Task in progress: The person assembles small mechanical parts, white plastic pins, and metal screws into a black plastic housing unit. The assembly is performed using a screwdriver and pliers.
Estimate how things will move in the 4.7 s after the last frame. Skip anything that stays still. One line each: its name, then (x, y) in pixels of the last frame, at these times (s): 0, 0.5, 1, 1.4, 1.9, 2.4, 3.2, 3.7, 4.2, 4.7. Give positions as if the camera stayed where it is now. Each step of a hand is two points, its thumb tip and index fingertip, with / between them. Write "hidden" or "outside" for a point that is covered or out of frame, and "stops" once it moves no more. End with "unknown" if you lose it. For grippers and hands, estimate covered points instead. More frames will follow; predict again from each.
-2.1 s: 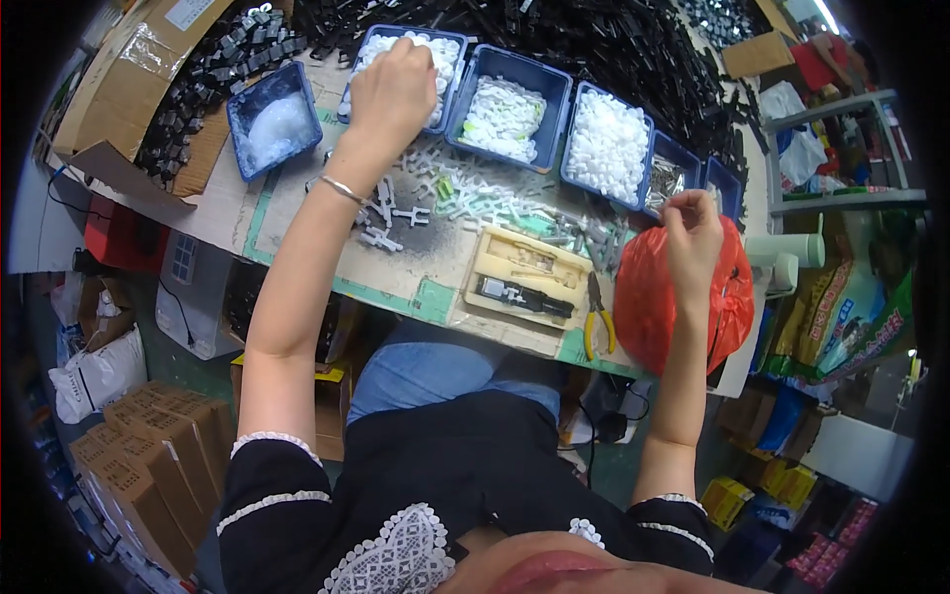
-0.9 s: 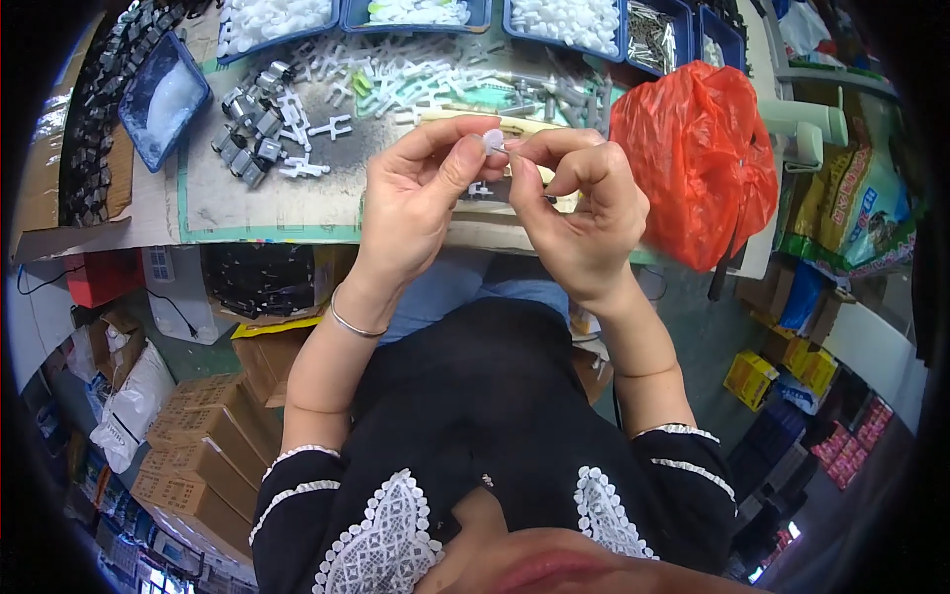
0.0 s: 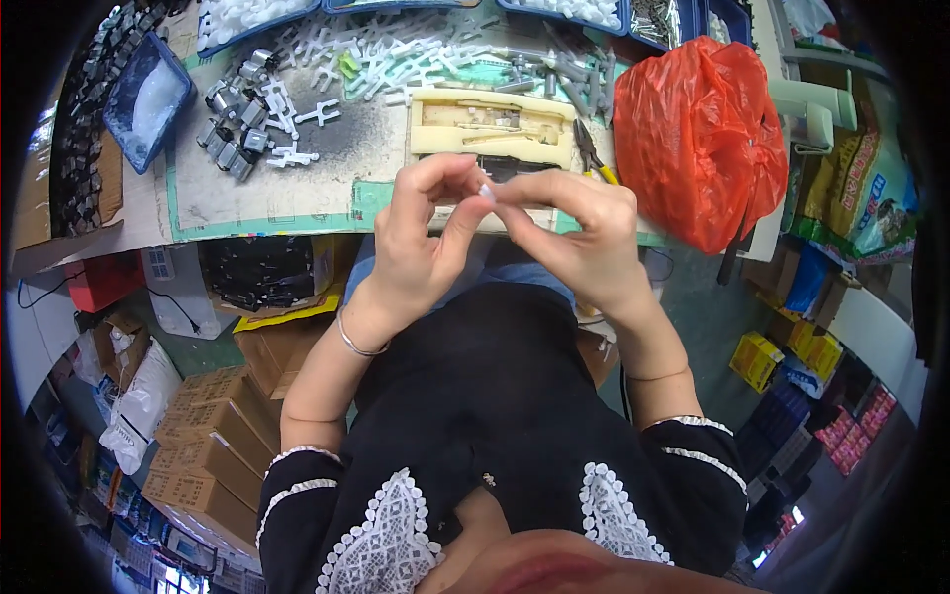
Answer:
white plastic roller: (487, 190) (495, 171) (494, 170) (488, 174) (493, 168) (493, 168) hidden hidden hidden hidden
white forked plastic piece: (294, 156) (294, 156) (294, 156) (294, 156) (306, 160) (323, 133) (143, 116) (199, 115) (319, 128) (425, 153)
grey cylindrical damper: hidden hidden hidden hidden (595, 96) (554, 77) (512, 77) (501, 72) (434, 108) (468, 146)
left hand: (488, 202)/(470, 157) (470, 212)/(475, 177) (482, 222)/(491, 190) (473, 224)/(488, 188) (315, 168)/(295, 149) (325, 120)/(313, 115) (142, 122)/(141, 112) (166, 100)/(167, 95) (298, 132)/(304, 107) (407, 159)/(411, 130)
right hand: (512, 206)/(511, 188) (515, 181)/(522, 172) (525, 182)/(524, 169) (510, 183)/(513, 169) (592, 100)/(604, 93) (570, 79)/(554, 62) (522, 107)/(522, 66) (509, 104)/(504, 59) (451, 158)/(442, 94) (488, 192)/(482, 139)

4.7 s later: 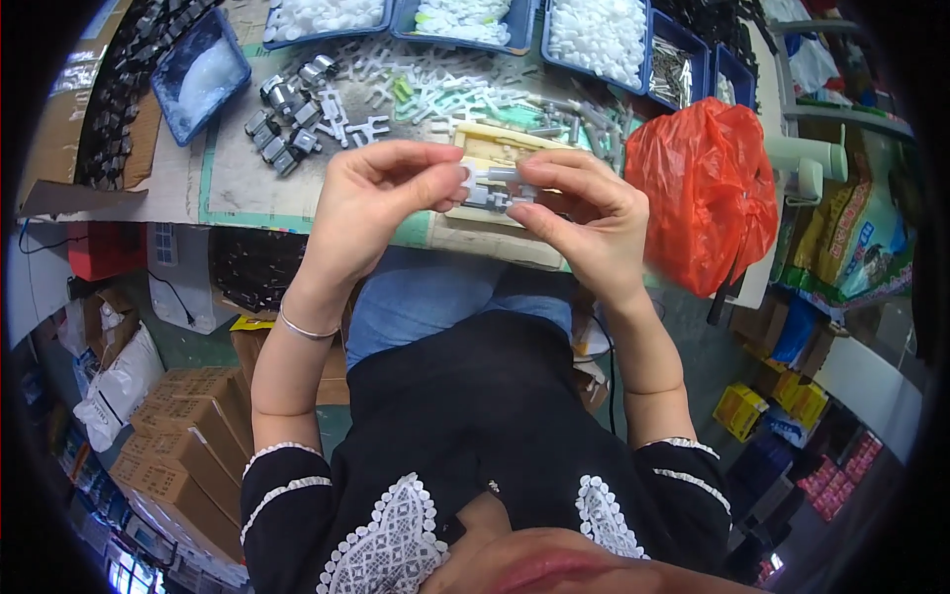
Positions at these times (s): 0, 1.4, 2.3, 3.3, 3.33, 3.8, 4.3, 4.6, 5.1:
small mallet with yellow tip: (718, 303) (718, 303) (718, 303) (718, 303) (718, 303) (742, 197) (778, 222) (676, 264) (628, 232)
black plastic cover: hidden hidden hidden (520, 238) (528, 237) (536, 186) (531, 200) stops
white forked plastic piece: (472, 175) (524, 196) (528, 201) (528, 201) (528, 201) (528, 201) hidden hidden hidden
grey cylindrical damper: (506, 175) (555, 204) (558, 207) (558, 207) (558, 207) (558, 207) hidden hidden hidden
left hand: (454, 179)/(458, 154) (493, 219)/(511, 192) outside (520, 256)/(532, 234) (517, 257)/(530, 232) (467, 192)/(499, 172) (484, 210)/(506, 191) (496, 212)/(503, 195) (492, 216)/(510, 188)
right hand: (519, 217)/(520, 170) (579, 220)/(590, 204) (607, 177)/(615, 165) (584, 256)/(584, 222) (582, 260)/(587, 221) (743, 176)/(750, 175) (779, 209)/(776, 197) (659, 238)/(668, 200) (598, 234)/(605, 198)

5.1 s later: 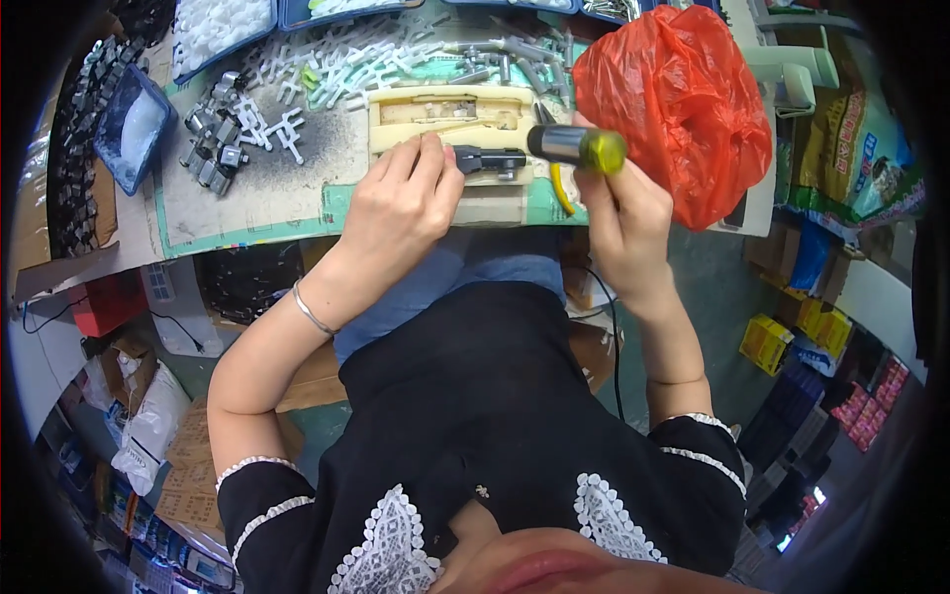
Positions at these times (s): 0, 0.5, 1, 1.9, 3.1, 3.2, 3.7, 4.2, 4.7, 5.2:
yellow-handled pliers: (557, 171) (557, 171) (557, 171) (557, 171) (569, 188) (566, 201) (481, 210) (565, 153) (558, 136) (558, 136)
small mallet with yellow tip: (591, 171) (606, 175) (475, 142) (590, 62) (730, 168) stops
black plastic housing: (472, 165) (472, 165) (472, 165) (472, 165) (427, 181) (421, 191) (427, 176) (313, 289) hidden hidden
black plastic cover: (472, 157) (469, 159) (427, 158) (427, 158) (424, 176) (419, 186) (428, 170) (313, 285) hidden hidden
left hand: (435, 183)/(446, 150) (442, 183)/(447, 152) (457, 230)/(453, 235) (451, 227)/(457, 222) (436, 174)/(450, 144) (448, 184)/(442, 150) (432, 185)/(427, 149) (323, 294)/(335, 281) (329, 350)/(328, 342) (329, 329)/(323, 318)
right hand: (553, 179)/(552, 137) (583, 169)/(579, 139) (472, 161)/(468, 130) (584, 68)/(591, 40) (557, 210)/(572, 208) (545, 229)/(562, 232) (489, 249)/(496, 226) (553, 188)/(570, 177) (630, 10)/(641, 12) outside

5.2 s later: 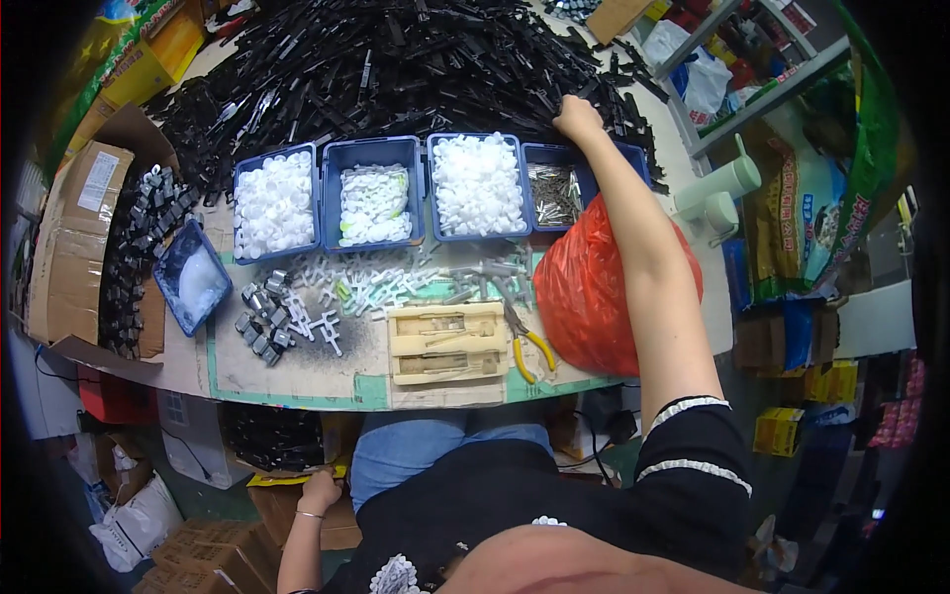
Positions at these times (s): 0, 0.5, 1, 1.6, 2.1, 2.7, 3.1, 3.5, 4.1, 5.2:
black plastic housing: hidden (563, 127) (443, 366) (421, 377) (427, 369) (437, 364) stops
grey metal-capped block: hidden hidden hidden (285, 340) (357, 356) (404, 358) (412, 359) stops
left hand: (341, 485)/(335, 475) (379, 428)/(383, 409) (438, 379)/(436, 359) (289, 346)/(283, 325) (367, 362)/(359, 349) (419, 349)/(405, 353) (415, 357)/(406, 353) (408, 348)/(400, 355) (480, 236)/(479, 229) (446, 317)/(452, 304)
right hand: (554, 120)/(563, 113) (551, 111)/(553, 111) (488, 368)/(487, 358) (460, 373)/(459, 348) (464, 372)/(472, 362) (466, 376)/(470, 364) (464, 378)/(476, 371) (495, 321)/(501, 308) (541, 196)/(545, 191) (485, 302)/(504, 298)

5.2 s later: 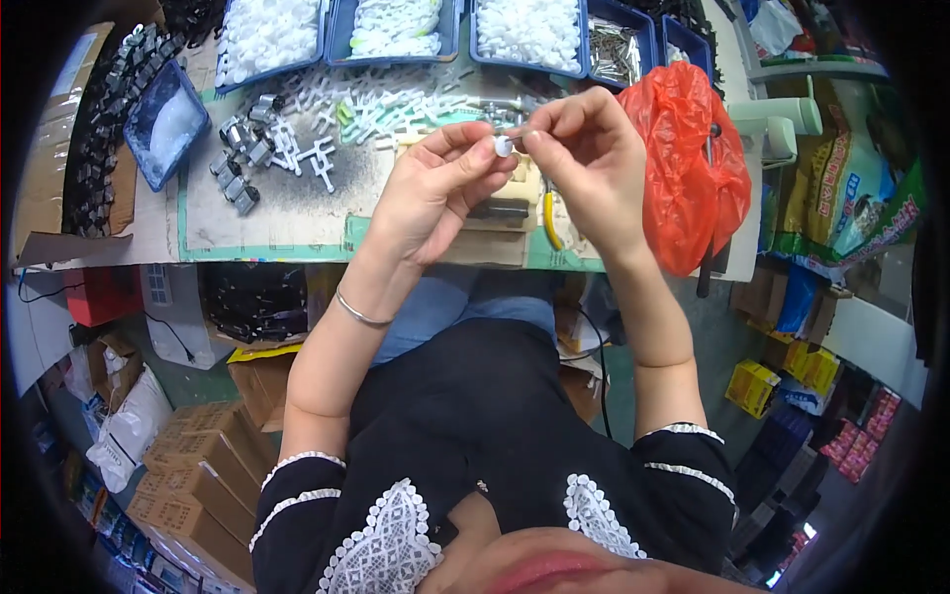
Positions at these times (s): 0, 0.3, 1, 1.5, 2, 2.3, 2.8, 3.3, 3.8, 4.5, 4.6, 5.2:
white plastic roller: (503, 146) (492, 164) (448, 205) stops
small metal pin: (520, 140) (501, 165) hidden hidden hidden hidden hidden hidden hidden hidden hidden hidden
small white plastic part: hidden hidden hidden hidden hidden hidden (468, 64) (491, 185) (461, 203) stops
small metal pin: hidden hidden hidden hidden hidden hidden (547, 63) (500, 188) hidden hidden hidden hidden
left hand: (477, 143)/(486, 130) (468, 172)/(470, 156) (429, 233)/(432, 213) (465, 228)/(443, 228) (412, 27)/(403, 24) (422, 21)/(411, 19) (463, 63)/(458, 67) (477, 194)/(463, 164) (444, 246)/(438, 220) (452, 258)/(449, 216) (433, 244)/(431, 208) (244, 89)/(235, 82)
right hand: (534, 127)/(558, 128) (510, 171)/(530, 175) (464, 206)/(466, 196) (606, 59)/(617, 53) (598, 55)/(607, 56) (602, 51)/(607, 49) (568, 66)/(580, 58) (505, 199)/(511, 184) (476, 222)/(478, 214) (495, 214)/(486, 193) (539, 164)/(538, 139) (604, 58)/(606, 58)

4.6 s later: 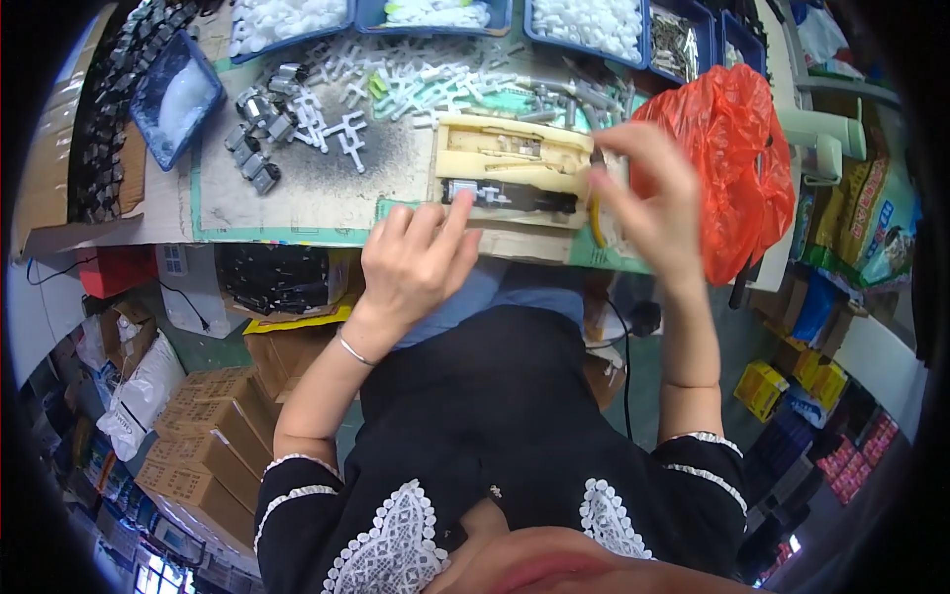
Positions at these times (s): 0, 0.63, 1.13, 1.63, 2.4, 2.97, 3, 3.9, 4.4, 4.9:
white plastic roller: hidden hidden (301, 32) outside (556, 108) (537, 145) (536, 147) (513, 194) stops
small metal pin: hidden hidden hidden hidden (567, 113) (536, 275) (533, 281) hidden hidden hidden
left hand: (469, 234)/(471, 197) (262, 60)/(251, 52) (304, 25)/(293, 31) outside (533, 110)/(555, 110) (529, 249)/(542, 253) (522, 257)/(536, 258) (485, 227)/(490, 209) (500, 247)/(509, 212) (395, 179)/(386, 146)
right hand: (592, 162)/(594, 134) (658, 49)/(660, 48) (655, 47)/(661, 49) (693, 26)/(700, 34) (568, 130)/(592, 142) (550, 273)/(549, 258) (548, 278)/(547, 266) (530, 212)/(535, 203) (533, 215)/(527, 190) (603, 128)/(607, 119)

